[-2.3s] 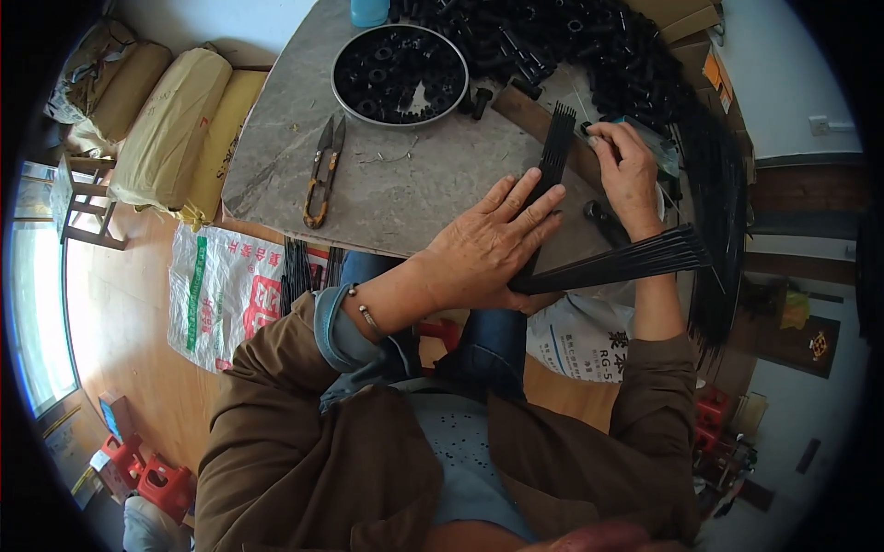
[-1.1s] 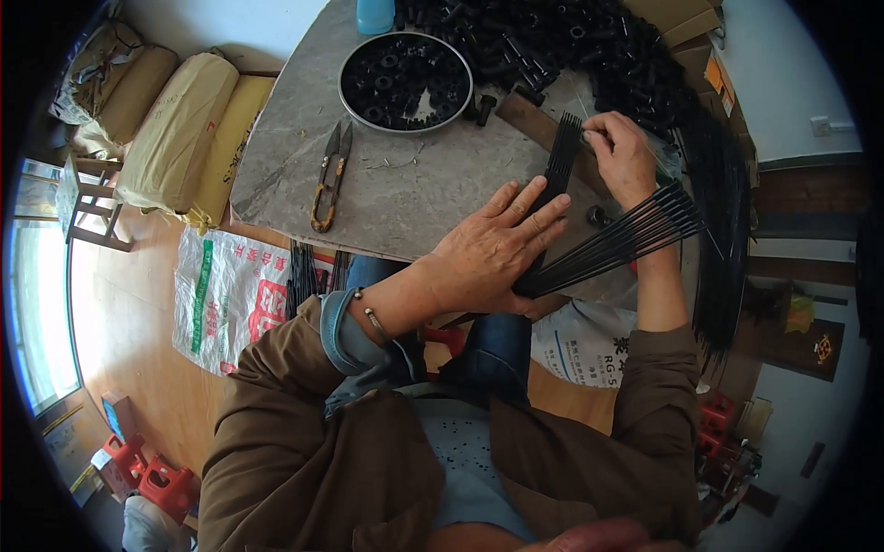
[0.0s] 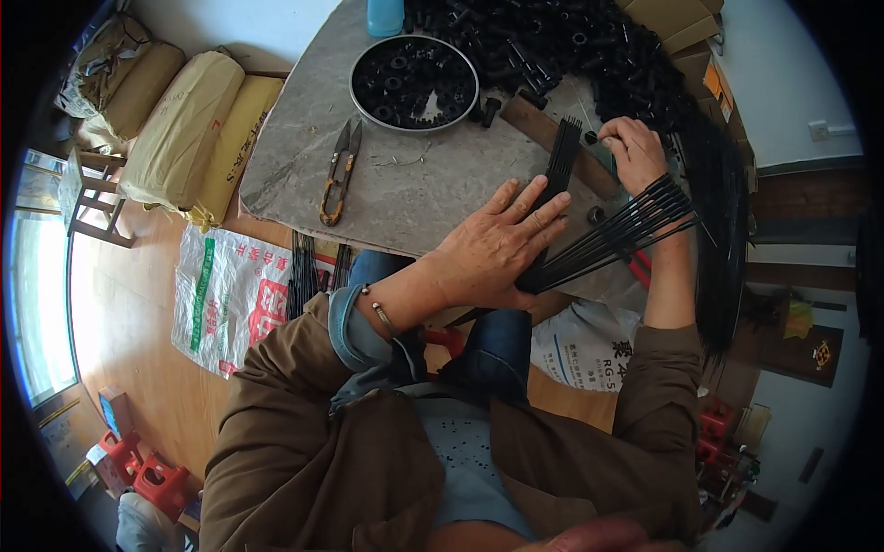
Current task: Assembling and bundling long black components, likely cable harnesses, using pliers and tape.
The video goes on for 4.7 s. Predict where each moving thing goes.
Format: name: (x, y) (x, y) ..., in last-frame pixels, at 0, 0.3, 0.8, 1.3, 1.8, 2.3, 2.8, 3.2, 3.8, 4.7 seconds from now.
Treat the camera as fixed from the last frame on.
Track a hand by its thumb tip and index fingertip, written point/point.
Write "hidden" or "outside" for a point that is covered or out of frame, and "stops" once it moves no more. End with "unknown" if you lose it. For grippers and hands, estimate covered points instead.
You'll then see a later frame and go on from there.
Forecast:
left hand: (532, 304)/(560, 221) (534, 306)/(555, 220) (536, 305)/(558, 219) (535, 303)/(560, 218) (520, 310)/(542, 225) (518, 307)/(551, 223) stops
right hand: (611, 136)/(608, 133) (612, 138)/(609, 137) (606, 136)/(606, 134) (596, 130)/(591, 122) (655, 143)/(656, 132) (652, 125)/(653, 120) (588, 130)/(581, 127) (588, 130)/(580, 125) (582, 127)/(577, 122) (589, 132)/(584, 127)

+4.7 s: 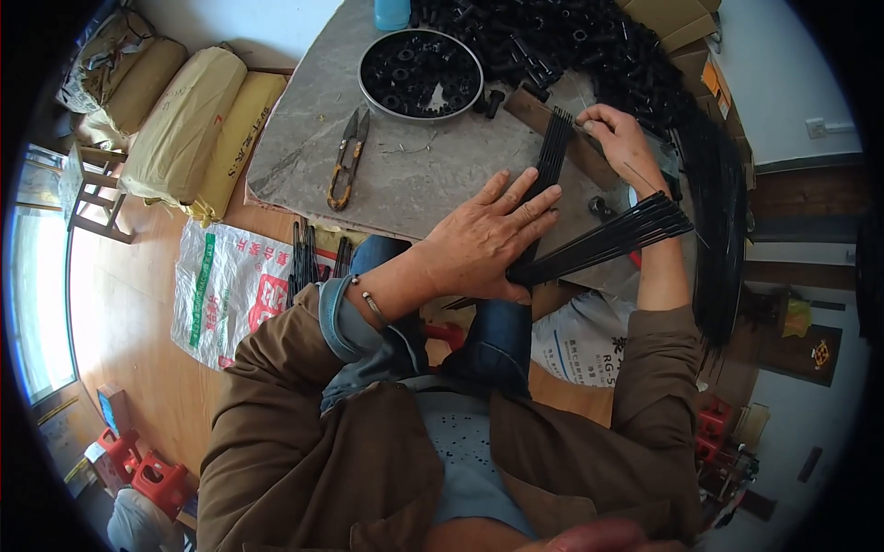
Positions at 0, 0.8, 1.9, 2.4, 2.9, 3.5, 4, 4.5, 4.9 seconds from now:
bundle of black umbrella ribs: hidden (545, 266) (560, 256) (590, 217) (519, 312) (484, 357) (570, 222) (474, 277) (501, 285)
right hand: (589, 125)/(585, 121) (586, 114)/(581, 108) (606, 97)/(601, 82) (559, 170)/(544, 131) (510, 311)/(492, 303) (508, 371)/(499, 358) (450, 301)/(448, 283) (431, 369)/(425, 362) (427, 380)/(421, 372)

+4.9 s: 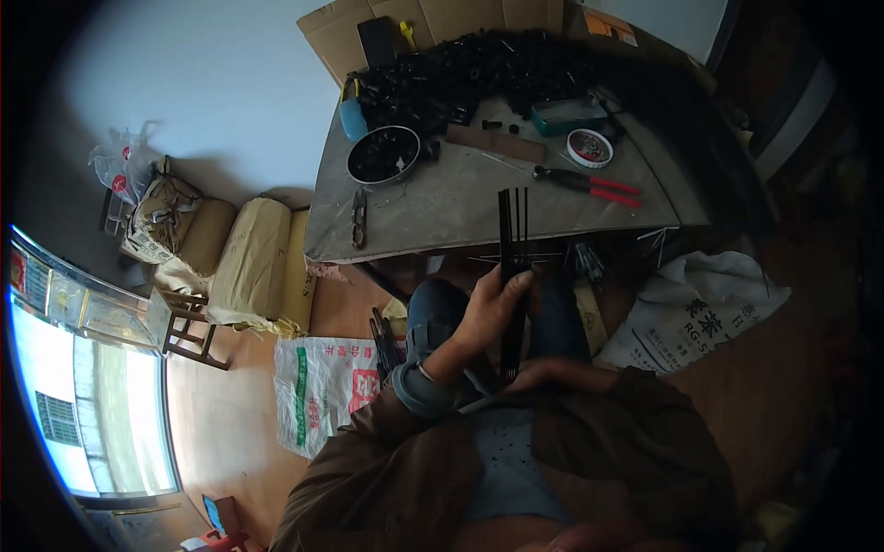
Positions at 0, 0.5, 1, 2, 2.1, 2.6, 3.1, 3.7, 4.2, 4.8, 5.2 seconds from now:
bundle of black umbrella ribs: (514, 276) (525, 315) (521, 331) (519, 331) (521, 325) (524, 333) (528, 299) stops
black plastic tube runner: hidden hidden hidden hidden hidden hidden hidden (431, 70) (486, 106) (467, 87) (507, 115)
left hand: (527, 277)/(536, 275) (510, 263)/(544, 284) (523, 273)/(526, 252) (515, 269)/(526, 257) (520, 270)/(531, 259) (504, 279)/(517, 259) (449, 103)/(451, 98) (438, 77)/(429, 79) (481, 117)/(500, 99) (477, 101)/(471, 93) (513, 123)/(499, 113)
right hand: (501, 396)/(496, 394) (654, 232)/(529, 235) (538, 257)/(546, 265) (551, 251)/(548, 256) (558, 271)/(547, 271) (515, 304)/(502, 299) (529, 276)/(517, 274) (530, 276)/(520, 275) (536, 273)/(515, 280) (530, 276)/(515, 277) (529, 277)/(513, 279)

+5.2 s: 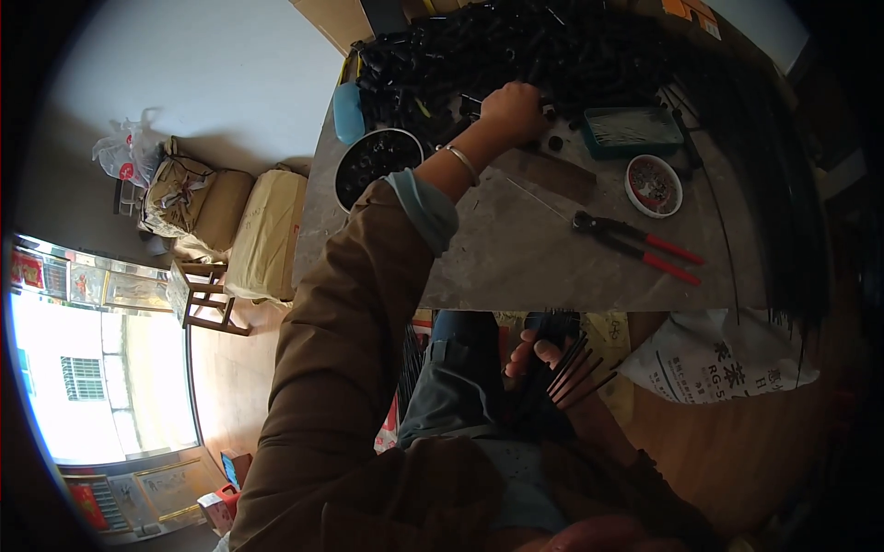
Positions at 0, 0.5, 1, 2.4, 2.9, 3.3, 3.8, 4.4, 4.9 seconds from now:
bundle of black umbrella ribs: (539, 370) (528, 386) (477, 422) stops
thin metal wire: hidden hidden (482, 349) (501, 348) stops
black plastic tube runner: (546, 110) (475, 231) (425, 319) (432, 315) stops
left hand: (552, 123)/(535, 105) (497, 270)/(501, 256) (447, 326)/(458, 313) (465, 328)/(472, 311) (468, 324)/(472, 313) (468, 327)/(472, 318) (470, 327)/(471, 320) stops
right hand: (543, 342)/(525, 336) (528, 349)/(518, 348) (471, 380)/(465, 376) (487, 378)/(480, 375) stops

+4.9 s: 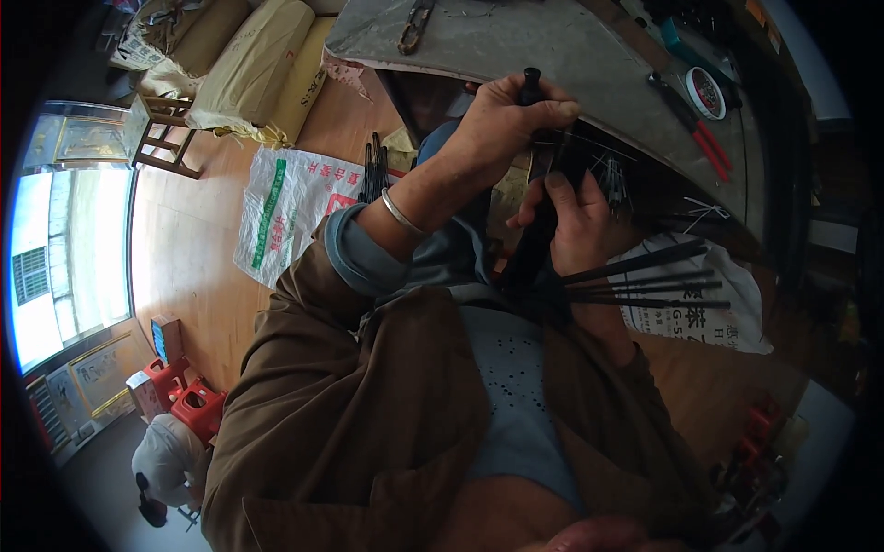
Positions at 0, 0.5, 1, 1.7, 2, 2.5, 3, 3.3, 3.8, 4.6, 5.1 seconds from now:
bundle of black umbrella ribs: (539, 228) (544, 227) (544, 232) (552, 228) (536, 221) (548, 223) (537, 226) (539, 228) (552, 234) (560, 236) (544, 240)
thin metal wire: (586, 141) (592, 144) (592, 146) (587, 148) (591, 146) (585, 154) (573, 146) (577, 150) (584, 158) (602, 157) (587, 150)
black plastic tube runner: (530, 86) (534, 80) (540, 92) (518, 126) (525, 125) (531, 134) (532, 135) (539, 142) (536, 151) (600, 100) (592, 103)
left hand: (569, 109)/(567, 105) (570, 97)/(561, 102) (575, 104)/(566, 119) (556, 153)/(554, 137) (564, 155)/(560, 135) (563, 157)/(562, 141) (557, 142)/(560, 140) (569, 157)/(568, 153) (566, 166)/(565, 164) (611, 104)/(616, 92) (595, 108)/(609, 106)
right hand: (555, 170)/(541, 168) (552, 173)/(539, 166) (555, 175)/(540, 174) (552, 177)/(546, 173) (545, 180)/(545, 172) (551, 179)/(532, 184) (544, 182)/(525, 189) (548, 187)/(534, 191) (559, 184)/(550, 165) (576, 173)/(567, 162) (574, 170)/(566, 162)

